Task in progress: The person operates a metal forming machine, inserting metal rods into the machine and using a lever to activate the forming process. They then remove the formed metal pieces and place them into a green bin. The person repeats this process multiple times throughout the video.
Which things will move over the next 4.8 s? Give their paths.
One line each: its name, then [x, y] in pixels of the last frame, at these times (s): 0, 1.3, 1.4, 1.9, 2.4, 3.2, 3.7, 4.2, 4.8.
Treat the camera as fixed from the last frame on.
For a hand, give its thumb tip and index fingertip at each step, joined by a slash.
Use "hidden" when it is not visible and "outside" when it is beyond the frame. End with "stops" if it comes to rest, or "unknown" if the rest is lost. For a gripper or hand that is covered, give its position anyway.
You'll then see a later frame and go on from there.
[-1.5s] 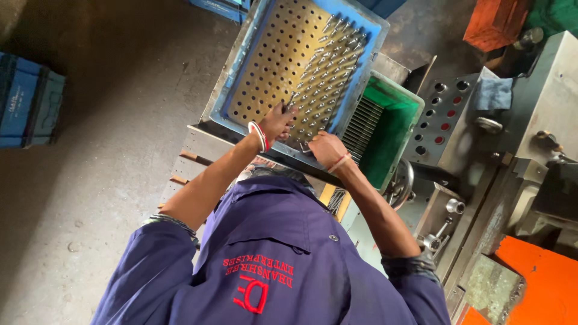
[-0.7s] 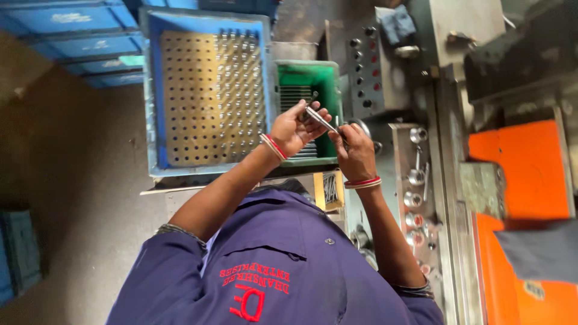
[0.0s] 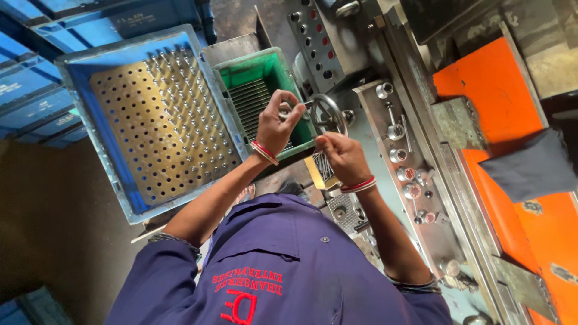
shiny steel rod: [287, 116] [275, 112] [269, 103] [354, 118] [363, 115] [326, 134] [387, 128] [484, 137] [571, 144]
small metal rod clamp: [284, 110] [268, 79] [266, 77] [347, 104] [358, 101] [324, 116] [415, 96] outside outside
small hex key: [309, 105] [321, 131] [322, 133] [363, 134] [373, 117] [330, 143] hidden hidden hidden
left hand: [300, 108]/[294, 106] [270, 67]/[273, 83] [275, 51]/[273, 68] [369, 107]/[353, 112] [372, 103]/[356, 120] [343, 120]/[334, 127] [431, 95]/[428, 100] outside outside
right hand: [317, 140]/[318, 146] [308, 139]/[308, 160] [312, 143]/[312, 152] [364, 145]/[361, 140] [370, 134]/[374, 121] [325, 156]/[340, 168] [524, 205]/[528, 210] outside outside

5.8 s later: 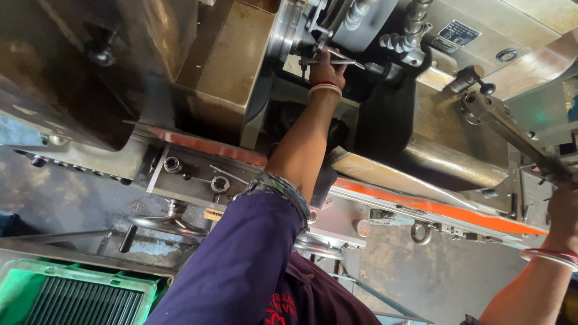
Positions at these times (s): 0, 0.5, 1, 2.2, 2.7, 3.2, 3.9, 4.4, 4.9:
shiny steel rod: [345, 59] [347, 57] hidden [21, 317] outside outside outside outside hidden
small metal rod clamp: [322, 45] [321, 46] [343, 59] outside outside outside hidden hidden outside
small hex key: hidden hidden hidden [26, 310] [50, 317] [69, 323] [80, 320] [99, 316] [101, 300]
left hand: [322, 39]/[324, 36] [321, 37]/[325, 32] [367, 65]/[365, 56] outside outside outside outside outside outside
right hand: [554, 170]/[547, 181] [555, 186]/[566, 187] [308, 240]/[312, 220] [28, 309]/[52, 317] outside outside/[77, 324] [88, 321]/[79, 323] [101, 319]/[102, 317] [101, 308]/[107, 304]

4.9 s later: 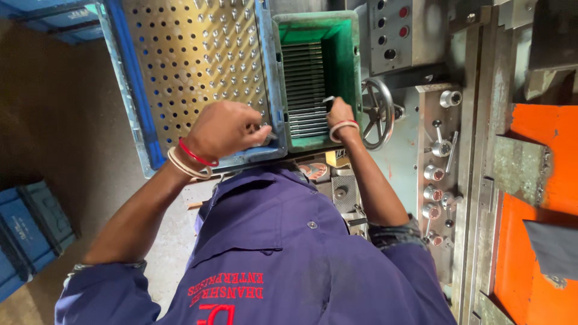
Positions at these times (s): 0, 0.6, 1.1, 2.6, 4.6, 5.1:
shiny steel rod: [267, 135] [321, 113] [335, 129] [332, 132] [577, 243] outside
small metal rod clamp: [256, 128] [299, 89] [341, 95] [339, 111] hidden hidden
small hex key: [328, 99] [341, 125] hidden hidden hidden hidden
left hand: [268, 129]/[255, 132] [305, 63]/[306, 77] [343, 86]/[348, 93] [354, 109]/[344, 122] outside outside
right hand: [323, 103]/[323, 105] [337, 132]/[339, 135] [328, 151]/[342, 143] [336, 160]/[351, 183] outside unknown

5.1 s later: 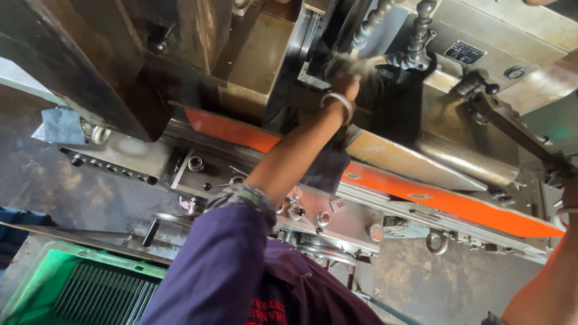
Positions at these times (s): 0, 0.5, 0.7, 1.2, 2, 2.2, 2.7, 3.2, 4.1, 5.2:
shiny steel rod: hidden [361, 64] [370, 65] [368, 65] [364, 61] [363, 60] [360, 70] [357, 65] [351, 57] hidden
shiny steel rod: [351, 116] [364, 103] [369, 98] [359, 97] [359, 96] [362, 95] [363, 96] [360, 98] [355, 64] hidden
small metal rod clamp: hidden [337, 55] [341, 57] [338, 56] [337, 53] [336, 54] [336, 50] [336, 50] [334, 51] [107, 165]
small metal rod clamp: hidden hidden hidden hidden hidden hidden hidden [323, 77] [321, 65] hidden
left hand: [365, 61]/[365, 70] [360, 44]/[362, 51] [359, 40]/[363, 47] [352, 36]/[357, 47] [351, 39]/[360, 45] [345, 34]/[361, 43] [340, 39]/[343, 43] [339, 61]/[341, 62] [338, 43]/[338, 40] [122, 160]/[112, 158]

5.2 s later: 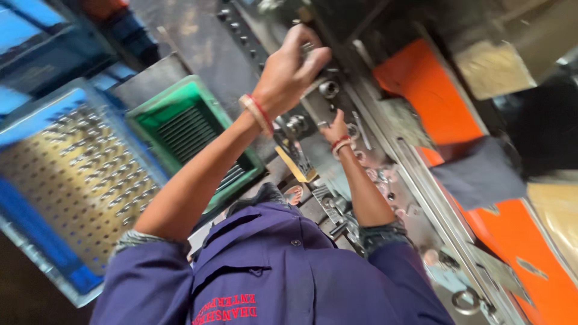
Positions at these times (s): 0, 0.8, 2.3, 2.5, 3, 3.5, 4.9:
shiny steel rod: hidden hidden hidden [145, 223] [177, 151] [261, 178] [215, 207]
small metal rod clamp: [307, 50] [195, 103] [108, 173] [116, 184] [186, 157] [249, 162] [201, 194]
small hex key: hidden hidden hidden hidden [190, 156] hidden [219, 229]
left hand: [326, 54]/[312, 45] [205, 90]/[208, 104] [98, 155]/[107, 161] [108, 167]/[116, 171] [170, 138]/[185, 142] [243, 145]/[254, 148] [221, 193]/[225, 199]
right hand: [319, 120]/[342, 93] [224, 103]/[228, 118] [156, 225]/[156, 223] [149, 226]/[140, 223] [193, 174]/[197, 173] [268, 199]/[279, 193] [216, 241]/[239, 244]

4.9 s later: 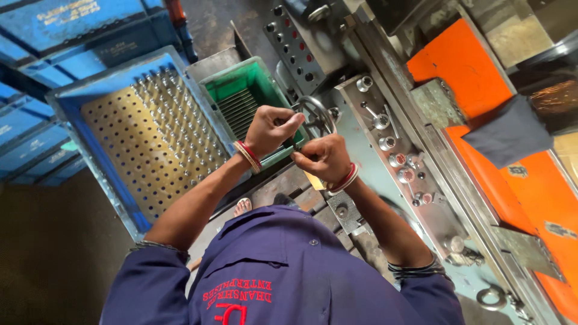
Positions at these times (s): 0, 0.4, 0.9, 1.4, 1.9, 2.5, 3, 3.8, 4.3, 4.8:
shiny steel rod: [291, 134] [255, 124] [234, 119] [442, 27] [533, 112] hidden hidden hidden [549, 128] [539, 124]
small metal rod clamp: [282, 120] [254, 89] [236, 91] outside [575, 66] hidden hidden hidden hidden hidden
small metal rod clamp: hidden hidden hidden hidden hidden hidden hidden [545, 68] [560, 79] [553, 79]
small hex key: [296, 148] [349, 175] hidden hidden hidden hidden hidden hidden hidden hidden
left hand: [301, 118]/[299, 129] [251, 73]/[254, 90] [241, 81]/[242, 83] outside outside [565, 116]/[556, 123] [562, 114]/[557, 112] [533, 111]/[526, 112] outside outside
right hand: [293, 158]/[311, 165] [340, 169]/[352, 185] [351, 266]/[350, 270] outside outside outside outside outside outside outside

